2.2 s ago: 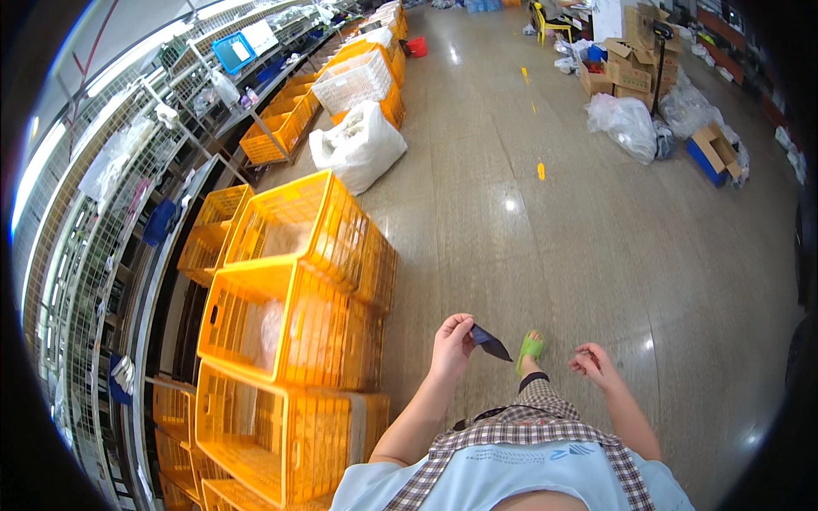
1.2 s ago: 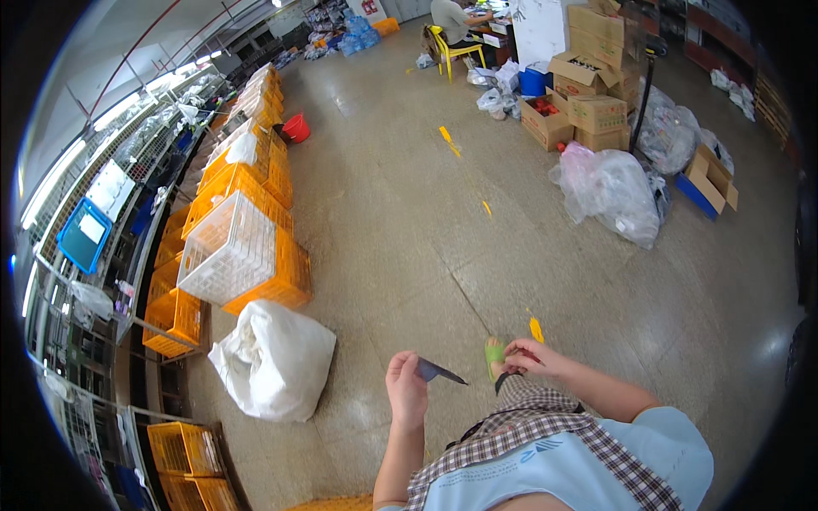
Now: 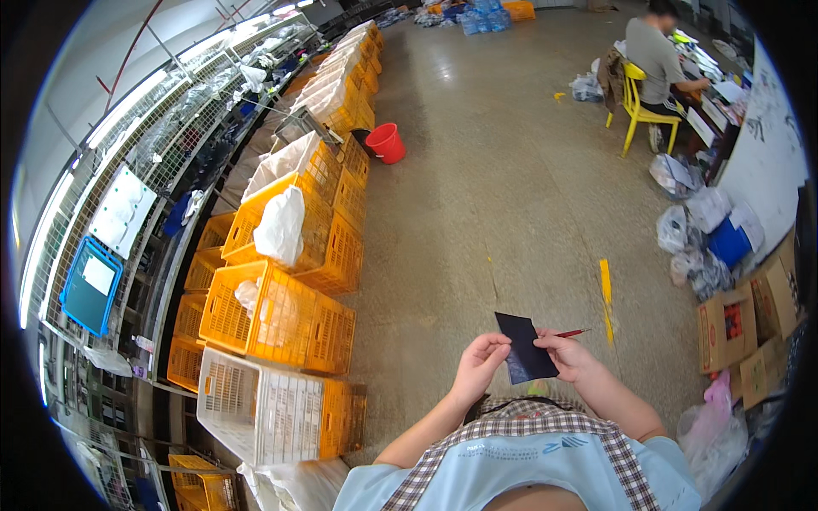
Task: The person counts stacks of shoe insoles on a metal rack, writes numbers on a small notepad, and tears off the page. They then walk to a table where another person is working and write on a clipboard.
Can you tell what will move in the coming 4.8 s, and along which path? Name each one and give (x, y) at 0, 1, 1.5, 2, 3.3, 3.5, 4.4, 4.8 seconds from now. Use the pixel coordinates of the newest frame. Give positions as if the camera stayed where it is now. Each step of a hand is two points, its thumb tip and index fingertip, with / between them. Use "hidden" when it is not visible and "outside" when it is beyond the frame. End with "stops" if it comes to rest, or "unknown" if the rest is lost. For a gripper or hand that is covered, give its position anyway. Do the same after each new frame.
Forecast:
dark blue carbon paper sheet: (525, 349) (486, 84) (482, 53) (524, 26) (619, 59) (645, 79) hidden hidden
red pen: (564, 335) (514, 74) (520, 50) (553, 35) (630, 72) (640, 78) (646, 68) (649, 63)
left hand: (506, 348)/(507, 338) (477, 79)/(477, 78) (479, 51)/(480, 51) (520, 24)/(520, 23) (590, 38)/(591, 41) (586, 47)/(586, 49) (604, 54)/(604, 56) (638, 50)/(641, 54)
right hand: (535, 342)/(524, 334) (503, 70)/(506, 71) (513, 47)/(516, 48) (549, 33)/(551, 34) (616, 59)/(618, 59) (644, 79)/(646, 80) (646, 87)/(650, 88) (651, 61)/(648, 64)

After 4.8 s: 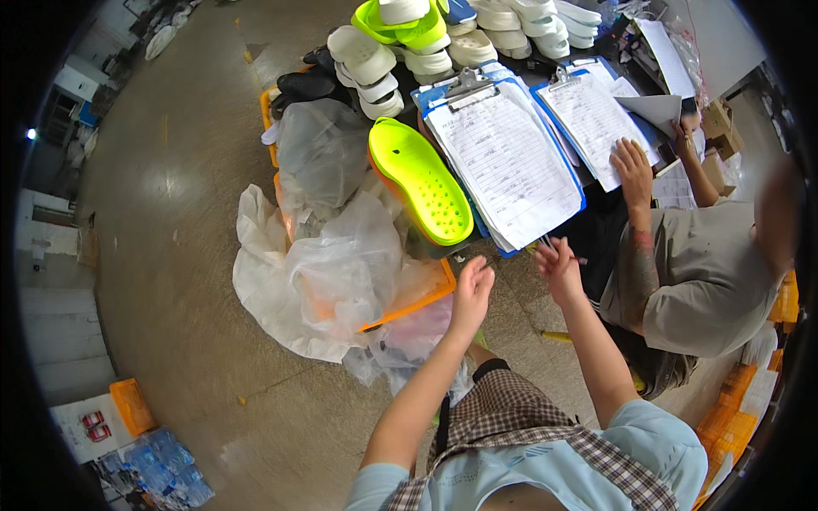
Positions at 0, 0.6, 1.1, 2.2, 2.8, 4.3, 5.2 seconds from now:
red pen: (551, 247) (609, 278) (628, 325) (575, 323) hidden (609, 293) (542, 194)
blue clipboard with flat wire clip: (506, 164) (533, 203) (551, 251) (500, 254) (422, 272) hidden (482, 190)
blue clipboard with large metal clip: (467, 92) (467, 92) (467, 92) (424, 238) (352, 242) (393, 106) (345, 251)
paper-covered clipboard with black clip: hidden hidden hidden (502, 132) (501, 140) (501, 205) (491, 145)
left hand: (489, 275)/(479, 261) (478, 228)/(480, 233) (487, 213)/(500, 210) (435, 332)/(425, 307) (380, 361)/(364, 332) (430, 205)/(432, 190) (329, 337)/(320, 319)
right hand: (559, 239)/(546, 248) (582, 251)/(577, 244) (601, 310)/(581, 295) (545, 307)/(538, 298) (543, 182)/(537, 185) (572, 265)/(565, 246) (533, 195)/(533, 197)

